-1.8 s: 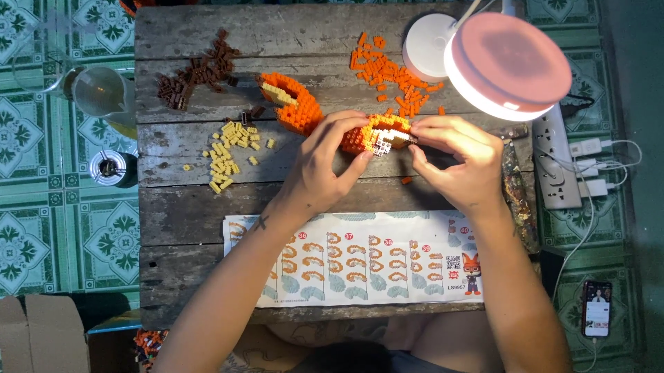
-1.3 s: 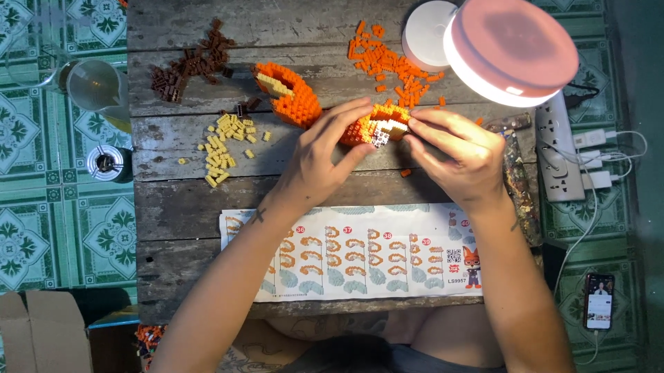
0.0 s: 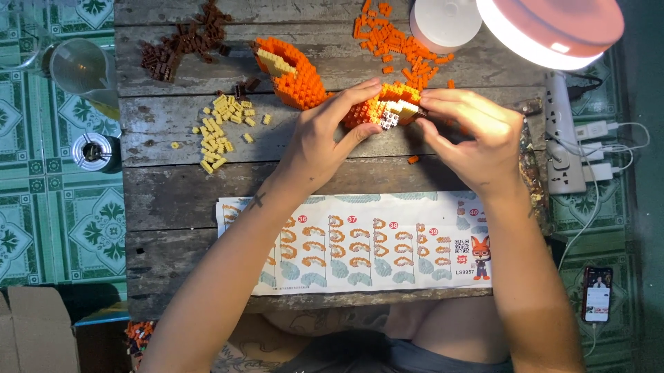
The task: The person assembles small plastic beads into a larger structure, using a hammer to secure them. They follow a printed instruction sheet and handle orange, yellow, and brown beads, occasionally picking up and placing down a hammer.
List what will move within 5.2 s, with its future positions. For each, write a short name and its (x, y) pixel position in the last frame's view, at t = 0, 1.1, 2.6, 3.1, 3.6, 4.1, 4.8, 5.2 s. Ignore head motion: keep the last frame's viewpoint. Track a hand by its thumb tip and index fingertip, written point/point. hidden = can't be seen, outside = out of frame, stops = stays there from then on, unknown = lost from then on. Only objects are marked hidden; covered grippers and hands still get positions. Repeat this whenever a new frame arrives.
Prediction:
orange bead structure with two ears: (361, 114) (361, 110) (366, 101) (368, 98) stops
paint-speckled hammer: (531, 166) (531, 166) (537, 120) (495, 126) (469, 121) (472, 113) (464, 112) (471, 101)
left hand: (381, 127)/(382, 88) (380, 124)/(381, 84) (383, 120)/(382, 77) (386, 113)/(391, 74) stops
right hand: (418, 110)/(420, 100) (421, 104)/(422, 97) (536, 166)/(554, 127) (490, 183)/(509, 120) (467, 174)/(468, 120) (467, 169)/(473, 113) (459, 168)/(464, 114) (464, 160)/(476, 101)

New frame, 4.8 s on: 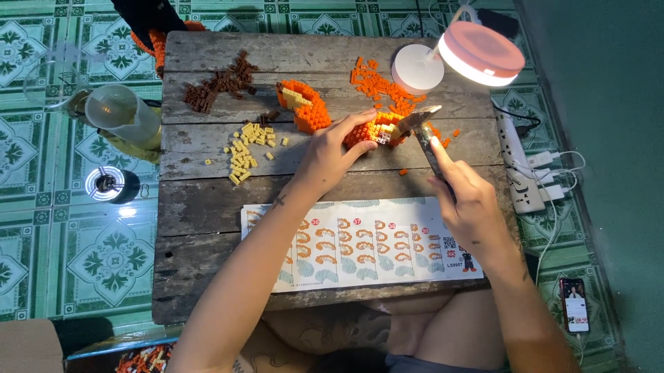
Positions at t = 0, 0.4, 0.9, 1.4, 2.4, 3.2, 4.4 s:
paint-speckled hammer: (428, 143) (431, 135) (424, 127) (419, 121) (402, 125) (400, 125) (399, 134)
right hand: (431, 178)/(429, 138) (434, 171)/(436, 129) (434, 163)/(428, 122) (427, 157)/(421, 115) (416, 161)/(405, 119) (415, 165)/(404, 124) (413, 176)/(403, 133)

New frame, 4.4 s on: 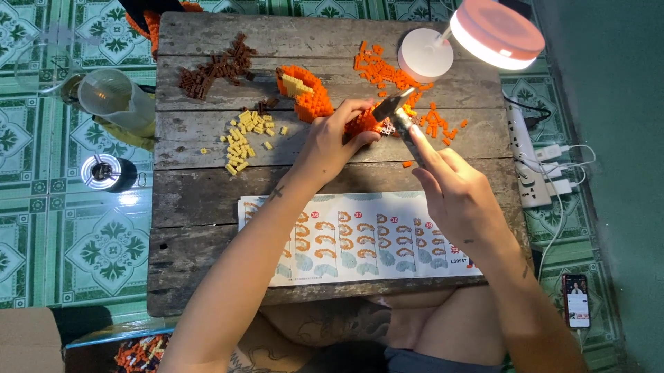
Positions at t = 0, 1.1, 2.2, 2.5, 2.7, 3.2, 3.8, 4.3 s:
paint-speckled hammer: (405, 126) (412, 137) (413, 128) (421, 124) (424, 121) (436, 121) (433, 138) (414, 110)
right hand: (418, 170)/(409, 125) (425, 185)/(421, 138) (433, 170)/(419, 125) (442, 173)/(427, 123) (440, 168)/(428, 122) (455, 168)/(445, 122) (451, 181)/(442, 133) (430, 156)/(419, 111)

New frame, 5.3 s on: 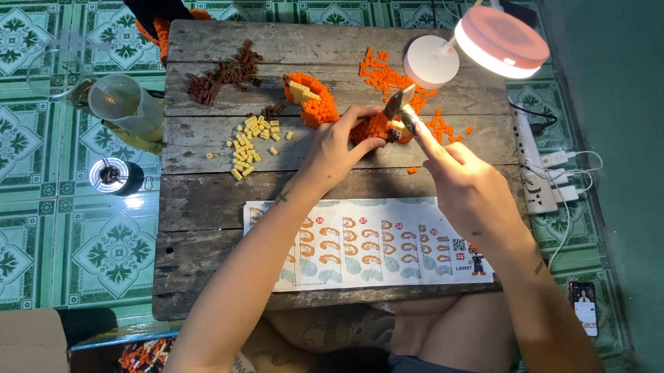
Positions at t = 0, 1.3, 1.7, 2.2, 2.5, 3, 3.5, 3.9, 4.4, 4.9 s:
orange bead structure with two ears: (362, 127) (372, 132) (378, 138) (384, 138) (384, 140) (385, 135) (381, 136) stops
paint-speckled hammer: (411, 120) (471, 208) (446, 181) (446, 181) (453, 195) (462, 213) (452, 158) (433, 156) (436, 144) (458, 137)
left hand: (382, 140)/(375, 112) (388, 154)/(382, 112) (390, 155)/(389, 121) (398, 154)/(394, 121) (395, 155)/(393, 123) (395, 158)/(391, 112) (388, 160)/(390, 114) stops
right hand: (432, 160)/(414, 121) (481, 233)/(482, 209) (419, 158)/(427, 116) (416, 151)/(418, 130) (417, 151)/(419, 130) (474, 248)/(473, 212) (476, 220)/(455, 164) (461, 212)/(435, 164) (467, 201)/(442, 151) (494, 204)/(468, 144)

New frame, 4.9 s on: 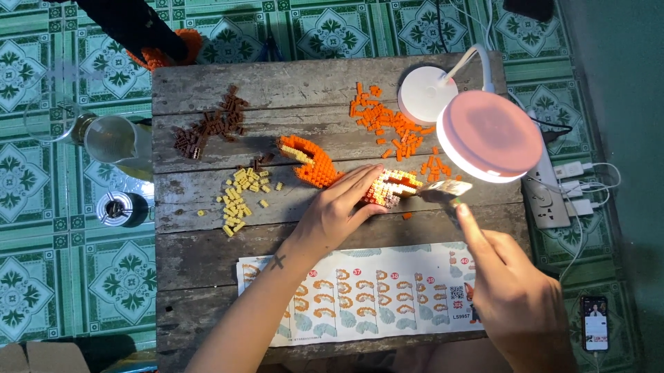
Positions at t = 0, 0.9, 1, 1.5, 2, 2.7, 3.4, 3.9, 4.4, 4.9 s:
orange bead structure with two ears: (369, 191) (369, 190) (368, 189) (368, 190) (363, 177) (350, 150) (333, 135) (327, 135) stops
paint-speckled hammer: (452, 203) (436, 198) (422, 205) (497, 209) (481, 248) (488, 258) (498, 263) stops
left hand: (381, 210)/(381, 166) (381, 210)/(380, 166) (379, 211)/(380, 165) (384, 215)/(381, 166) (369, 206)/(376, 162) (354, 181)/(358, 146) (352, 168)/(352, 130) (327, 167)/(330, 118) (196, 170)/(186, 151) (205, 154)/(194, 150)
right hand: (489, 271)/(464, 209) (461, 248)/(442, 201) (450, 245)/(429, 201) (511, 246)/(513, 208) (495, 279)/(493, 251) (503, 293)/(497, 267) (406, 309)/(398, 282) stops

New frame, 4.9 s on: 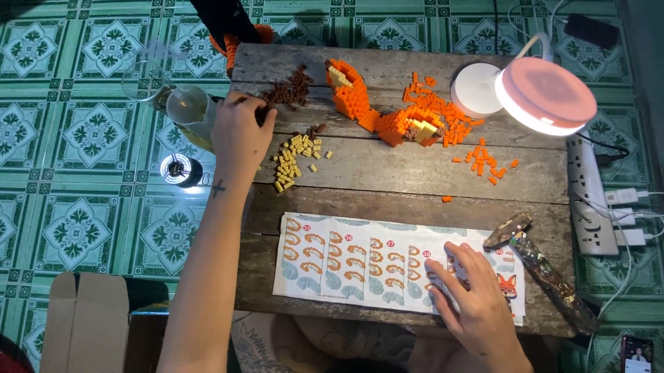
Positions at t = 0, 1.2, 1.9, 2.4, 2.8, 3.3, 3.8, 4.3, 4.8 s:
small brown beads: hidden (248, 101) (268, 131) (347, 160) (421, 186) (410, 169) stops
left hand: (270, 113)/(262, 108) (248, 102)/(249, 102) (285, 129)/(284, 120) (414, 228)/(420, 223) (416, 187)/(419, 168) (401, 173)/(405, 158) stops
right hand: (433, 293)/(430, 264) (430, 291)/(427, 263) (428, 291)/(425, 261) (432, 249)/(432, 224) (428, 186)/(424, 182) (420, 171)/(422, 161) (420, 173)/(422, 164) (417, 172)/(419, 164) (414, 172)/(416, 166)

